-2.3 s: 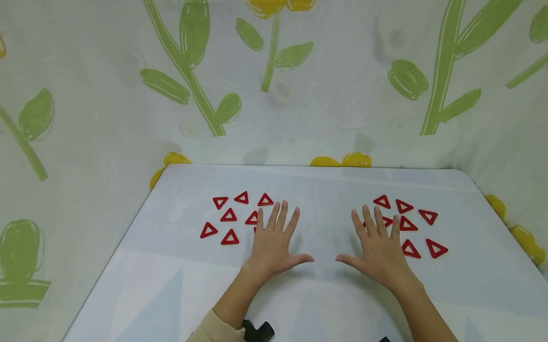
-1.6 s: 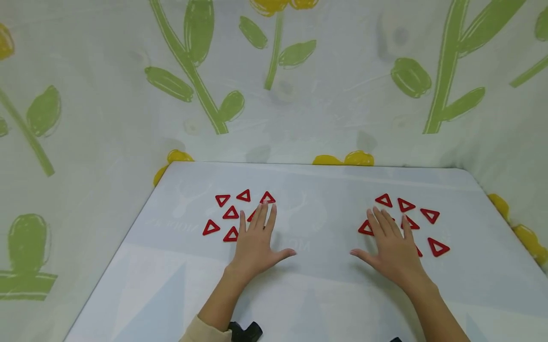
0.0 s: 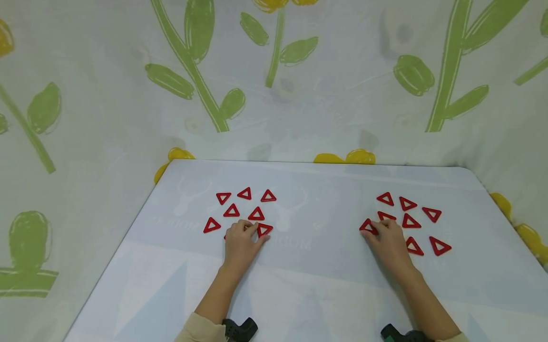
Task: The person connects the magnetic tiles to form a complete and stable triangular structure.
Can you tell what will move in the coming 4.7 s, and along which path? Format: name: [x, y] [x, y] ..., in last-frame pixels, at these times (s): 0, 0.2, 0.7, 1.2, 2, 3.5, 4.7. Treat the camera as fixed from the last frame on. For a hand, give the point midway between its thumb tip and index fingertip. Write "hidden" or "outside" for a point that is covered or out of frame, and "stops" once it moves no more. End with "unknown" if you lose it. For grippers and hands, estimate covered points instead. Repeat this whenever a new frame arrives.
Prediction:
red and yellow triangular magnetic tile: [265, 229] [266, 231] [268, 232] [271, 234] [281, 236] [301, 239] [314, 242]
red and yellow triangular magnetic tile: [368, 226] [366, 227] [362, 231] [358, 233] [351, 238] [338, 242] [329, 243]
left hand: [262, 231] [263, 233] [265, 233] [269, 236] [280, 237] [299, 239] [313, 242]
right hand: [367, 230] [366, 231] [363, 233] [359, 235] [353, 239] [338, 244] [328, 244]

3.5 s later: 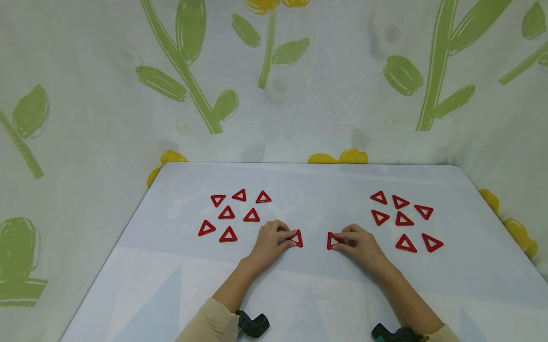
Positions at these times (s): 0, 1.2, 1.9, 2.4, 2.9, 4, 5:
red and yellow triangular magnetic tile: [296, 239] [309, 242] stops
red and yellow triangular magnetic tile: [333, 241] [324, 242] stops
left hand: [295, 239] [309, 242] stops
right hand: [333, 243] [324, 244] [321, 244] [323, 244] [339, 235] [384, 220] [373, 222]

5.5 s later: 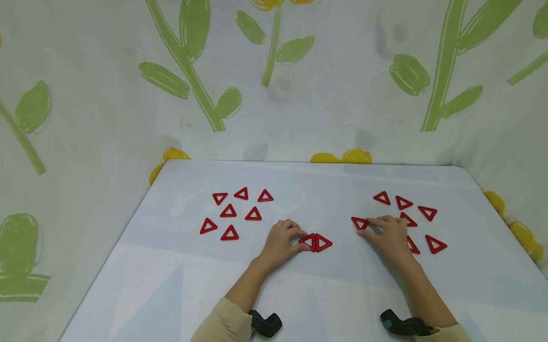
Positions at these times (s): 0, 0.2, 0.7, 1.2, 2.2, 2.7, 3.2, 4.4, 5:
red and yellow triangular magnetic tile: [360, 223] [355, 224] [345, 229] [335, 234] [329, 237] [329, 237] [328, 236] stops
right hand: [365, 227] [360, 227] [350, 231] [340, 236] [334, 238] [335, 238] [346, 240] [405, 246] [408, 249]

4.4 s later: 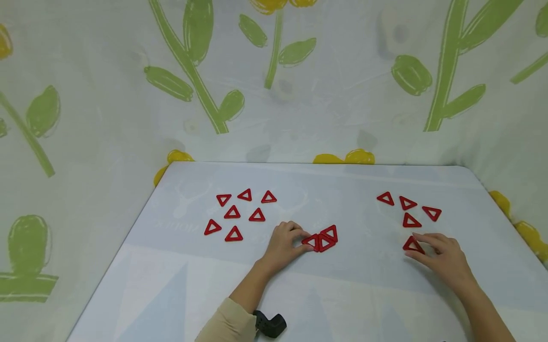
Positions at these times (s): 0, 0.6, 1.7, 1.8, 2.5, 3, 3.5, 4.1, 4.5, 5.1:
red and yellow triangular magnetic tile: [313, 242] [312, 242] [313, 243] [313, 243] [314, 243] [314, 243] [315, 244] [316, 244] [317, 246] [319, 251]
red and yellow triangular magnetic tile: [413, 245] [412, 245] [391, 250] [389, 250] [371, 253] [357, 253] [346, 253] [338, 250] stops
right hand: [410, 246] [413, 249] [391, 253] [388, 253] [371, 256] [357, 256] [345, 256] [337, 253] [337, 251] [337, 248]

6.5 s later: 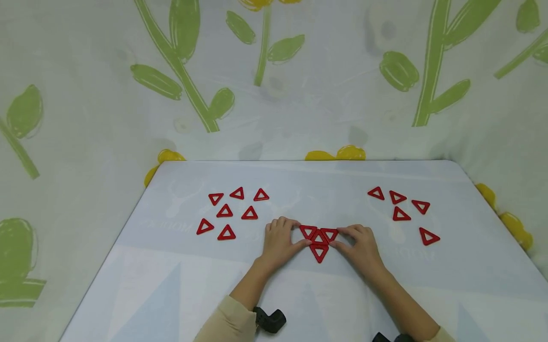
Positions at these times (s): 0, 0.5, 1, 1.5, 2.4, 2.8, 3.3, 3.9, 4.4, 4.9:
red and yellow triangular magnetic tile: [319, 237] [319, 238] [318, 239] [318, 240] [319, 240] [318, 241] [319, 242] [319, 244] [320, 251] hidden
red and yellow triangular magnetic tile: [308, 232] [308, 233] [308, 232] [309, 233] [315, 236] [315, 237] [313, 239] [312, 242] [314, 249] [314, 246]
red and yellow triangular magnetic tile: [329, 235] [329, 233] [328, 234] [327, 235] [324, 236] [322, 237] [321, 237] [320, 238] [318, 241] [315, 238]
left hand: [304, 234] [304, 235] [304, 234] [304, 233] [310, 240] [310, 241] [310, 236] [309, 236] [309, 246] [309, 246]
right hand: [334, 238] [334, 237] [332, 236] [330, 235] [325, 242] [324, 245] [324, 243] [323, 246] [322, 253] [326, 249]

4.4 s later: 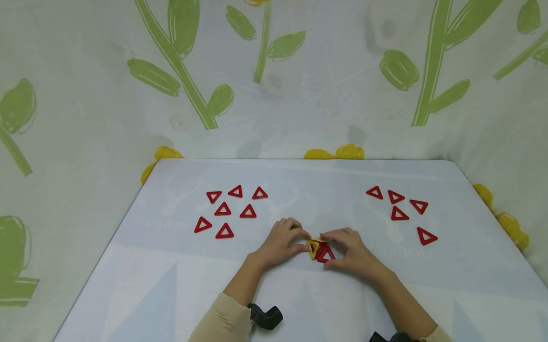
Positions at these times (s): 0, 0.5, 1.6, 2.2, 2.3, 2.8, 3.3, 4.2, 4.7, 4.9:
red and yellow triangular magnetic tile: [326, 255] [327, 246] [326, 244] [322, 242] [321, 242] [320, 236] [317, 231] [317, 214] [318, 203] [318, 197]
red and yellow triangular magnetic tile: [313, 248] [313, 245] [313, 244] [314, 244] [314, 244] [316, 240] [315, 235] [314, 217] [314, 205] [314, 200]
red and yellow triangular magnetic tile: [317, 240] [314, 237] [313, 235] [313, 235] [314, 236] [312, 233] [311, 229] [310, 212] [311, 201] [311, 195]
left hand: [308, 245] [308, 245] [306, 245] [307, 245] [307, 246] [307, 244] [305, 240] [305, 222] [305, 207] [306, 203]
right hand: [321, 253] [325, 248] [329, 246] [324, 244] [322, 244] [320, 245] [318, 238] [318, 221] [318, 209] [318, 205]

